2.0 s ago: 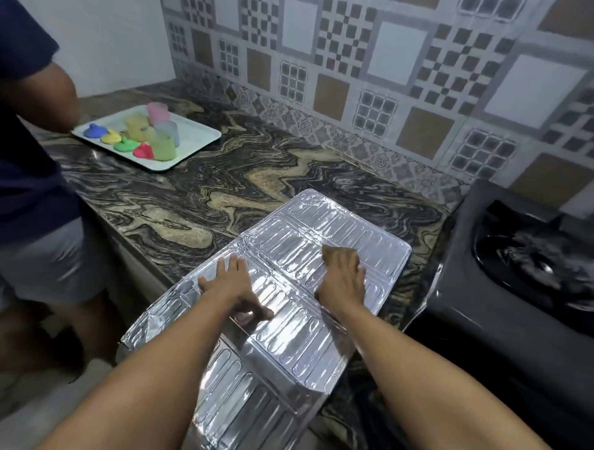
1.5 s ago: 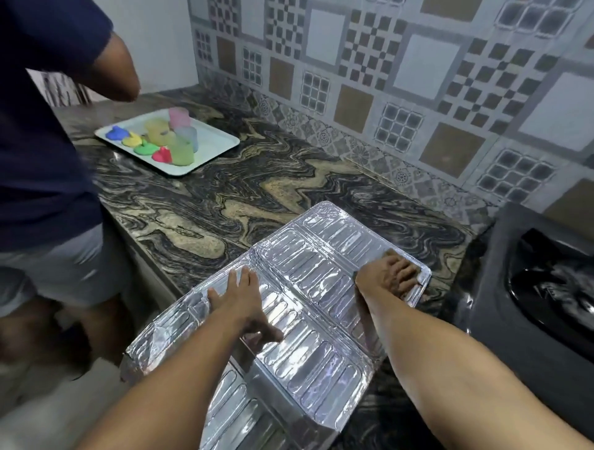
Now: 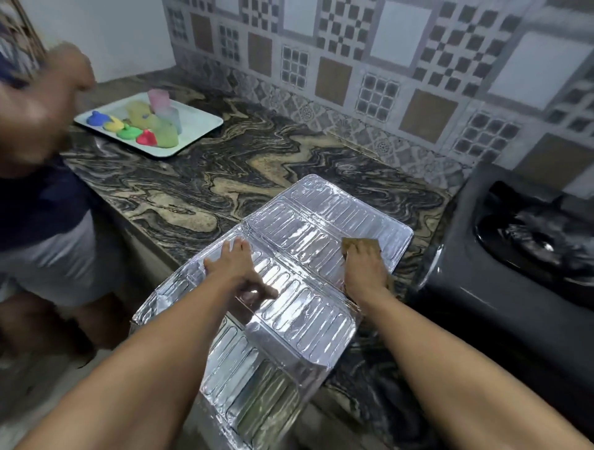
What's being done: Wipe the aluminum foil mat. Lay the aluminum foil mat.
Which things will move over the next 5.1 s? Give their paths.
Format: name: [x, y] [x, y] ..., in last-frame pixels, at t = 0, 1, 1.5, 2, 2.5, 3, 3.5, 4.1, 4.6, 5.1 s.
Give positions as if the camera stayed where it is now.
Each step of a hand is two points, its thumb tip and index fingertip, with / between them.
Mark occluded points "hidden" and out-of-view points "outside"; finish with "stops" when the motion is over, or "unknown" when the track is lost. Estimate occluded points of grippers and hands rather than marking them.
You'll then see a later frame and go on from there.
folding aluminum foil mat: [278, 302] [278, 302] [284, 293] [253, 257] [246, 225] [274, 169] [443, 103] outside outside outside
brown cloth: [360, 248] [279, 263] [313, 317] [351, 379] outside outside outside hidden hidden hidden
left hand: [279, 296]/[245, 239] [251, 281]/[211, 253] [245, 281]/[193, 253] [207, 173]/[187, 164] [264, 118]/[244, 93] [204, 87]/[186, 39] [206, 69]/[191, 56] outside [591, 9]/[587, 8] [570, 62]/[566, 69]
right hand: [357, 261]/[352, 246] [288, 276]/[278, 261] [359, 311]/[358, 300] [353, 306]/[354, 298] [331, 138]/[340, 75] outside outside outside outside outside

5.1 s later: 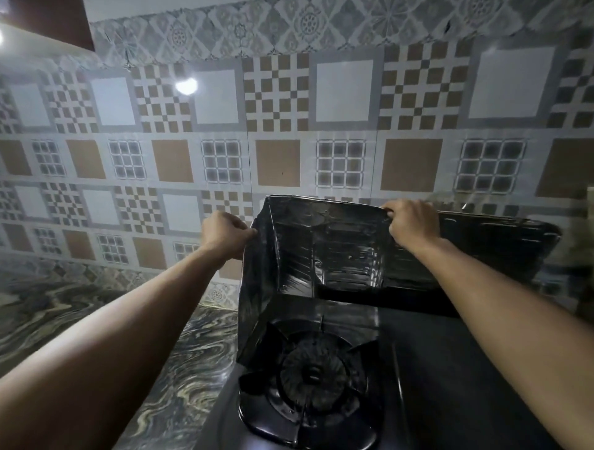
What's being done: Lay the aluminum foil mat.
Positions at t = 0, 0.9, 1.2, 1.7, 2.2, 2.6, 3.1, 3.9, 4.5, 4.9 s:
folding aluminum foil mat: [348, 251] [328, 266] [327, 264] [329, 264] [332, 265] [330, 264] [329, 264] [325, 265] [322, 268] [311, 281]
left hand: [254, 231]/[251, 237] [262, 250]/[263, 263] [258, 253]/[259, 259] [258, 242]/[252, 255] [264, 242]/[258, 252] [258, 245]/[257, 253] [265, 238]/[253, 254] [246, 259]/[226, 262] [235, 267]/[206, 276] [150, 298]/[153, 317]
right hand: [398, 215]/[383, 211] [373, 243]/[371, 243] [370, 242]/[368, 238] [375, 241]/[375, 241] [379, 243]/[382, 242] [372, 241]/[375, 239] [369, 246]/[373, 236] [382, 255]/[378, 230] [370, 254]/[370, 225] [314, 304]/[315, 272]

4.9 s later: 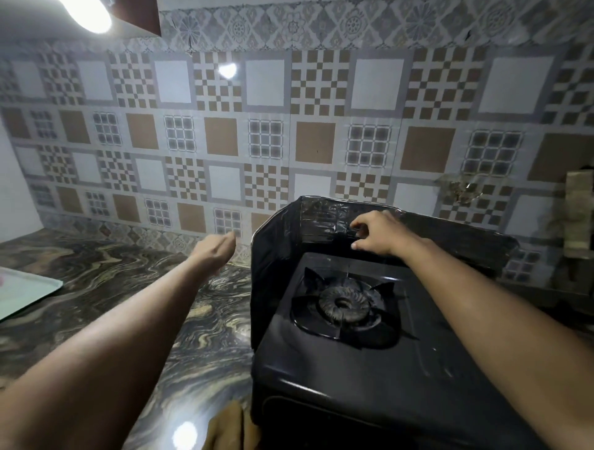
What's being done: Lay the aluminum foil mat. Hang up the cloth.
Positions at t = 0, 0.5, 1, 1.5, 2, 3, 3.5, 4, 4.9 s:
brown cloth: [232, 430] [232, 430] [239, 443] [207, 433] [222, 389] [215, 402] [246, 376] [251, 372] [408, 281]
left hand: [233, 235]/[230, 252] [201, 439]/[188, 434] outside [156, 446]/outside [145, 435]/[142, 421] [147, 367]/[141, 354] [191, 393]/[192, 333] [192, 332]/[192, 349] [388, 252]/[388, 246]
right hand: [351, 247]/[351, 226] [264, 355]/[271, 349] outside outside [179, 422]/[199, 418] [185, 396]/[184, 397] [205, 334]/[197, 348] [213, 394]/[222, 384] [471, 244]/[464, 227]

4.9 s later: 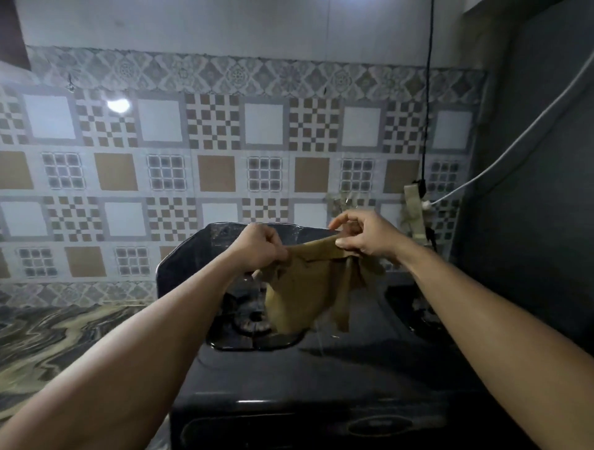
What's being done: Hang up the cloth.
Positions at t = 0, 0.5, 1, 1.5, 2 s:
brown cloth: [311, 283] [353, 253] [356, 235] [350, 235] [349, 238]
left hand: [281, 259]/[279, 254] [341, 222]/[345, 226] [343, 227]/[343, 223] [341, 229]/[336, 221] [345, 239]/[343, 231]
right hand: [337, 244]/[331, 232] [378, 225]/[368, 227] [366, 217]/[357, 211] [358, 222]/[346, 210] [362, 231]/[352, 225]

